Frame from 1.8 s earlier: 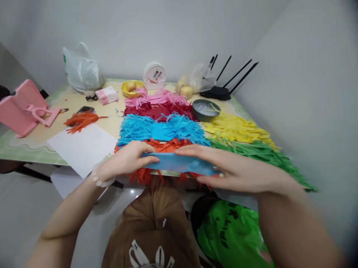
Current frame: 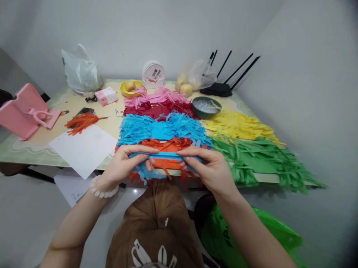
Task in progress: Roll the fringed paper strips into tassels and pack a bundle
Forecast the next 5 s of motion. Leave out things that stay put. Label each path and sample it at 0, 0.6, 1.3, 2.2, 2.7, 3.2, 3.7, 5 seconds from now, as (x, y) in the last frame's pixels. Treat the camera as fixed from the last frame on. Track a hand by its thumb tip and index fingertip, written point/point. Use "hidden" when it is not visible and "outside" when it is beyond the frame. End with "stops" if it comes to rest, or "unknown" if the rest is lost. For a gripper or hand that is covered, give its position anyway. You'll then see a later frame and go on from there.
blue fringed paper strip: (166, 156) (165, 156) (164, 157) (161, 167) (168, 152) (167, 153) (166, 154) (146, 180)
left hand: (151, 155)/(156, 156) (152, 156)/(153, 156) (153, 158)/(155, 163) (155, 165)/(161, 164) (161, 154)/(167, 148) unknown
right hand: (182, 157)/(176, 155) (178, 157)/(176, 158) (181, 159)/(174, 161) (162, 169)/(160, 172) (164, 155)/(161, 154) (203, 95)/(202, 96) (198, 96)/(197, 97) (150, 163)/(151, 164)

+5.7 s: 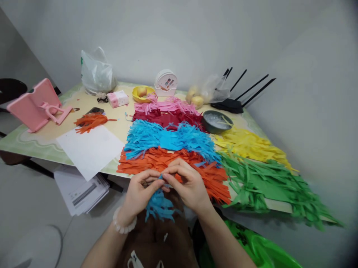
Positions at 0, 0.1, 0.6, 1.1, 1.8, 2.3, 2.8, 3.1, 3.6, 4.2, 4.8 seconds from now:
blue fringed paper strip: (159, 199) (156, 197) (95, 175) (84, 123) (92, 121) stops
dark red fringed paper strip: (167, 118) (167, 118) (167, 118) (167, 118) (167, 118) (175, 118) (176, 118) (173, 114) (145, 91) (151, 131) (182, 185)
left hand: (166, 180)/(163, 179) (163, 178)/(161, 179) (93, 150)/(91, 151) (107, 123)/(108, 123) (171, 128)/(170, 125) (171, 125)/(168, 124) (173, 123)/(171, 120) (170, 113)/(170, 112) (133, 76)/(132, 79) (145, 139)/(147, 140) (146, 178)/(169, 167)
right hand: (164, 173)/(163, 177) (165, 171)/(163, 175) (166, 166)/(162, 159) (178, 119)/(175, 119) (178, 127)/(179, 125) (177, 125)/(180, 125) (181, 122)/(180, 120) (167, 128)/(167, 126) (166, 118)/(166, 116) (152, 154)/(158, 126) (208, 184)/(186, 171)

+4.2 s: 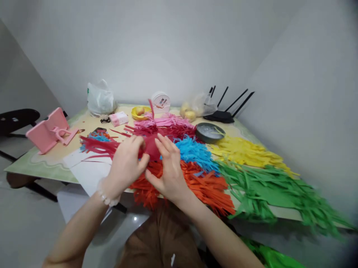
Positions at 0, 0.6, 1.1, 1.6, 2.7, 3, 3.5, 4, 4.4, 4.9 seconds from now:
dark red fringed paper strip: (147, 146) (176, 193) (181, 195) (181, 192) (180, 193) (178, 192) (183, 194) (181, 189) stops
left hand: (143, 152)/(144, 153) (146, 187)/(165, 176) (155, 193)/(162, 200) (171, 187)/(161, 193) (170, 190)/(156, 195) (168, 187)/(161, 193) (162, 191)/(170, 196) (165, 184)/(166, 184) (164, 182)/(168, 183) (167, 185)/(160, 190)
right hand: (150, 165)/(152, 141) (200, 190)/(179, 178) (200, 187)/(192, 195) (196, 195)/(178, 171) (188, 188)/(204, 196) (186, 191)/(197, 194) (201, 197)/(201, 200) (193, 190)/(190, 187) (195, 189)/(191, 187) (192, 192)/(191, 190)

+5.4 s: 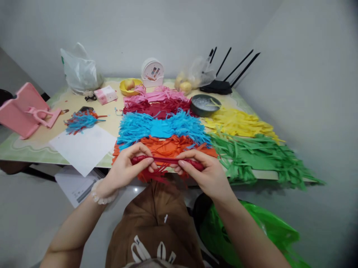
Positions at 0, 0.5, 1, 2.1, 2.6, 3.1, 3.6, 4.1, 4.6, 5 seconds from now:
dark red fringed paper strip: (166, 160) (165, 160) (164, 170) (160, 157) (160, 164) (160, 170) (155, 176) (148, 188) (151, 189) (152, 188)
left hand: (154, 159)/(154, 160) (151, 162)/(155, 166) (160, 169)/(162, 171) (156, 153)/(162, 153) unknown
right hand: (178, 162)/(176, 161) (178, 162)/(173, 162) (181, 174)/(167, 176) (165, 158)/(160, 155) (198, 96)/(201, 94) (193, 98)/(193, 99) (160, 159)/(159, 158) (154, 168)/(152, 170) stops

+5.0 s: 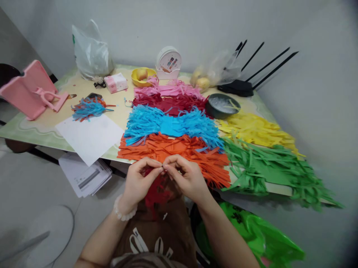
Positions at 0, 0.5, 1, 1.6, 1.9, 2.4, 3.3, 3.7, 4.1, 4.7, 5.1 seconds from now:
dark red fringed paper strip: (158, 188) (157, 185) (160, 184) (158, 183) (160, 183) (103, 174) (81, 114) stops
left hand: (162, 168)/(161, 169) (163, 168)/(160, 170) (159, 169)/(159, 169) (161, 168)/(160, 172) (161, 168)/(163, 165) (89, 145)/(95, 149) (145, 85)/(146, 87) (171, 95)/(170, 93) stops
right hand: (164, 166)/(163, 168) (163, 167)/(163, 167) (163, 170)/(161, 168) (168, 160)/(168, 167) (162, 160)/(162, 165) (163, 160)/(158, 148) (180, 84)/(178, 87) (176, 94)/(177, 92) (176, 92)/(176, 92) stops

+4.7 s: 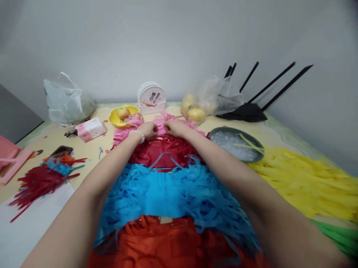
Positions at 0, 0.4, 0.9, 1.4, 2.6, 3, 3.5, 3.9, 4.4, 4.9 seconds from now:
pink fringed paper strip: (161, 126) (161, 126) (160, 126) (161, 125) (154, 120) (157, 123) (156, 123) (154, 119) (97, 87) (94, 177)
left hand: (158, 135)/(156, 133) (159, 135)/(157, 133) (157, 133)/(156, 132) (159, 133)/(158, 132) (141, 113)/(142, 114) (152, 126)/(151, 126) (154, 125)/(151, 127) (147, 113)/(149, 112) (73, 79)/(77, 79) (59, 251)/(61, 252)
right hand: (164, 133)/(166, 131) (164, 133)/(165, 131) (164, 134)/(166, 133) (165, 134)/(166, 132) (153, 141)/(152, 135) (159, 132)/(160, 129) (162, 129)/(161, 131) (154, 139)/(154, 133) (154, 140)/(156, 135) outside/(73, 254)

